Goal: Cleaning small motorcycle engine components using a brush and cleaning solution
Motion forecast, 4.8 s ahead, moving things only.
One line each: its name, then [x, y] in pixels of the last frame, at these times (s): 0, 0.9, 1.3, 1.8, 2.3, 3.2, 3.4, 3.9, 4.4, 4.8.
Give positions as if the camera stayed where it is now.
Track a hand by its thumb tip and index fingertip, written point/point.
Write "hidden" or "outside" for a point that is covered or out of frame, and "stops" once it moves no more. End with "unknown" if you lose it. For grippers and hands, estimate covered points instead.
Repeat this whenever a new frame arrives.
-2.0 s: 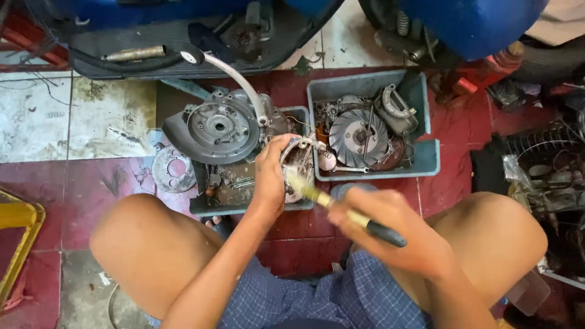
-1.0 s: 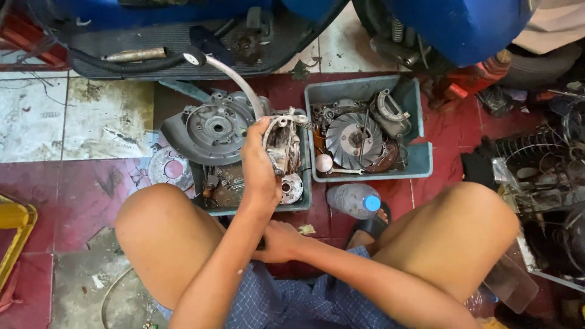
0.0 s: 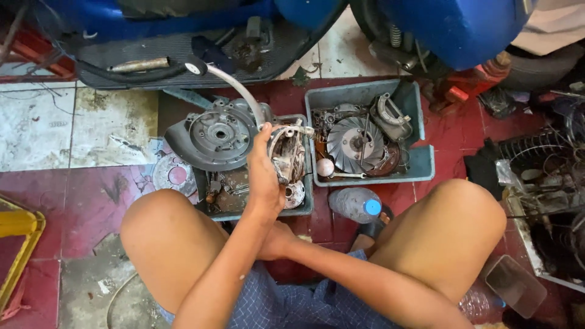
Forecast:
paintbrush with cream and black handle: [303, 239] [337, 190] [366, 147] [324, 181] [316, 186] [322, 189] [319, 191] [323, 188] [324, 179] [311, 202]
small curved metal engine cover: [288, 153] [281, 153] [253, 164] [278, 174] [283, 173] [288, 176] [287, 174] [284, 172] stops
left hand: [261, 125]/[280, 125] [254, 129]/[280, 128] [229, 141]/[255, 139] [257, 148]/[275, 146] [266, 154]/[281, 153] [271, 158]/[287, 157] [270, 154]/[287, 155] [267, 153]/[284, 152] stops
right hand: [240, 254]/[248, 238] [254, 206]/[257, 198] [395, 134]/[357, 141] [313, 179]/[306, 179] [305, 194]/[311, 193] [312, 196]/[311, 194] [307, 197]/[309, 202] [313, 194]/[307, 196] [313, 179]/[311, 179] [303, 210]/[299, 200]

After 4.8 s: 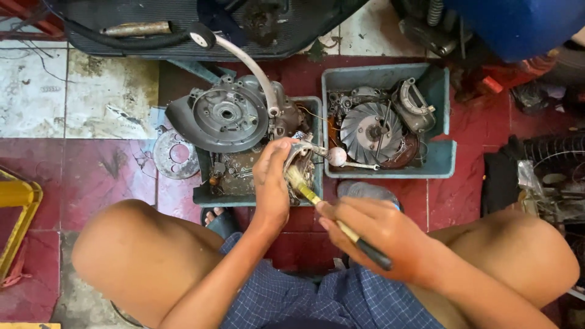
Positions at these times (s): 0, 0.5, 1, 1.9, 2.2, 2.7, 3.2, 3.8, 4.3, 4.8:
paintbrush with cream and black handle: [335, 218] [343, 221] [348, 222] [377, 197] [378, 205] [373, 204] [388, 185] [395, 213] [381, 222] [409, 219]
small curved metal engine cover: [300, 169] [303, 167] [298, 166] [305, 170] [311, 164] [315, 153] [326, 167] [332, 172] [320, 164] [313, 172]
left hand: [285, 144]/[300, 144] [288, 142]/[303, 143] [274, 141]/[294, 142] [285, 148]/[305, 140] [296, 154]/[320, 132] [297, 157]/[310, 132] [337, 200]/[327, 139] [338, 205]/[336, 148] [323, 189]/[315, 143] [320, 183]/[301, 161]
right hand: [326, 227]/[321, 213] [332, 231]/[329, 220] [339, 230]/[338, 229] [370, 204]/[365, 192] [367, 214]/[361, 209] [360, 209]/[365, 217] [374, 185]/[370, 197] [377, 211]/[375, 222] [369, 227]/[367, 233] [398, 221]/[400, 229]

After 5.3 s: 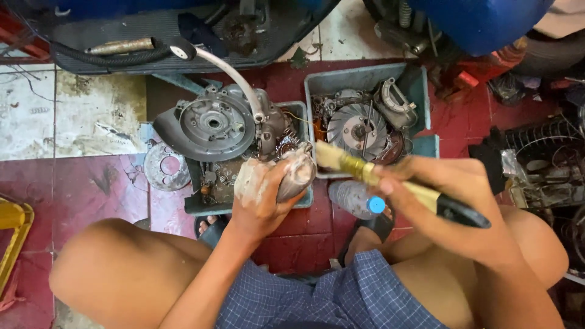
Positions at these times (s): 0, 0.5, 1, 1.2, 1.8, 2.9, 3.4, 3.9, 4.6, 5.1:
paintbrush with cream and black handle: [399, 185] [390, 203] [398, 177] [414, 191] [393, 212] [380, 205] [373, 198] [338, 221] [332, 226] [325, 211]
small curved metal engine cover: [296, 174] [295, 175] [290, 179] [287, 185] [277, 195] [278, 194] [276, 190] [276, 186] [278, 189] [274, 191]
left hand: [304, 184]/[287, 162] [303, 189]/[289, 166] [302, 198]/[296, 160] [299, 206]/[299, 165] [277, 198]/[293, 175] [274, 179]/[291, 174] [265, 167]/[293, 176] [258, 160]/[291, 174] [263, 163]/[295, 176] [261, 167]/[285, 178]
right hand: [382, 185]/[386, 194] [377, 209]/[371, 211] [384, 182]/[376, 174] [395, 183]/[405, 201] [385, 208]/[374, 207] [369, 214]/[368, 214] [360, 198]/[355, 202] [331, 229]/[333, 225] [324, 233]/[324, 226] [321, 217]/[326, 220]

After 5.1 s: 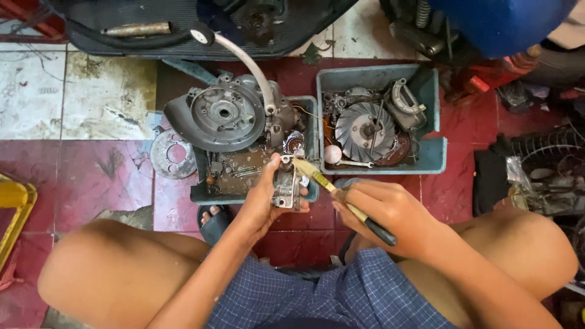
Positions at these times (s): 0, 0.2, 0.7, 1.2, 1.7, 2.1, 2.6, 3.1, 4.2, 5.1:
paintbrush with cream and black handle: [343, 200] [339, 200] [342, 199] [347, 200] [338, 216] [332, 219] [337, 225] [342, 215] [344, 220] [335, 213]
small curved metal engine cover: [287, 181] [286, 180] [288, 179] [289, 179] [290, 171] [291, 174] [289, 171] [288, 171] [295, 173] [299, 179]
left hand: [277, 156]/[297, 170] [274, 154]/[295, 167] [276, 154]/[298, 166] [275, 153]/[294, 163] [283, 164]/[293, 160] [286, 167]/[293, 162] [280, 158]/[287, 154] [279, 161]/[287, 156] [293, 168]/[298, 158] [295, 164]/[302, 162]
right hand: [339, 206]/[343, 209] [335, 205]/[339, 212] [336, 201]/[343, 210] [339, 202]/[338, 204] [332, 217]/[331, 215] [323, 228]/[345, 237] [327, 232]/[348, 240] [332, 221]/[333, 222] [334, 229]/[337, 231] [324, 235]/[315, 216]

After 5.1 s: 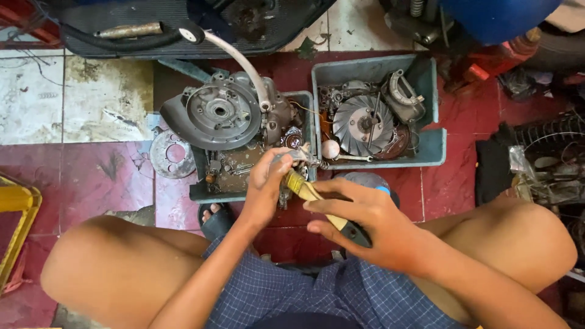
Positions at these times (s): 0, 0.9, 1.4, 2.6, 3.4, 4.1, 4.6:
paintbrush with cream and black handle: [324, 207] [333, 202] [328, 200] [329, 198] [301, 210] [312, 208] [308, 216]
left hand: [287, 158]/[295, 156] [293, 160]/[299, 164] [286, 163]/[295, 163] [280, 159]/[301, 168] [273, 155]/[287, 172] [276, 158]/[293, 168] [268, 154]/[292, 162]
right hand: [314, 229]/[305, 210] [328, 212]/[336, 210] [317, 211]/[323, 212] [319, 213]/[315, 191] [296, 227]/[295, 217] [310, 214]/[306, 211] [309, 228]/[298, 218]

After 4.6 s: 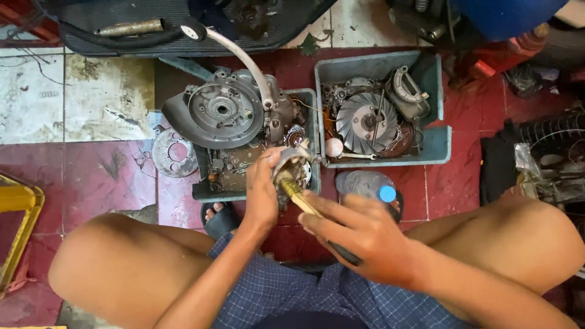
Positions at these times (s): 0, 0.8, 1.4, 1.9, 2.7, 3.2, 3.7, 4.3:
paintbrush with cream and black handle: [315, 217] [334, 196] [321, 204] [318, 208] [337, 200] [328, 205] [322, 192] [340, 212]
small curved metal engine cover: [292, 174] [296, 173] [293, 167] [292, 162] [288, 171] [291, 170] [294, 166] [307, 182]
left hand: [273, 153]/[297, 160] [278, 153]/[300, 159] [271, 148]/[296, 160] [270, 148]/[292, 140] [268, 152]/[294, 149] [276, 145]/[293, 153] [281, 142]/[301, 153] [302, 153]/[311, 177]
right hand: [316, 229]/[304, 219] [328, 207]/[319, 208] [312, 216]/[309, 211] [322, 223]/[314, 218] [334, 210]/[318, 204] [326, 211]/[317, 198] [328, 205]/[319, 199] [338, 233]/[325, 220]

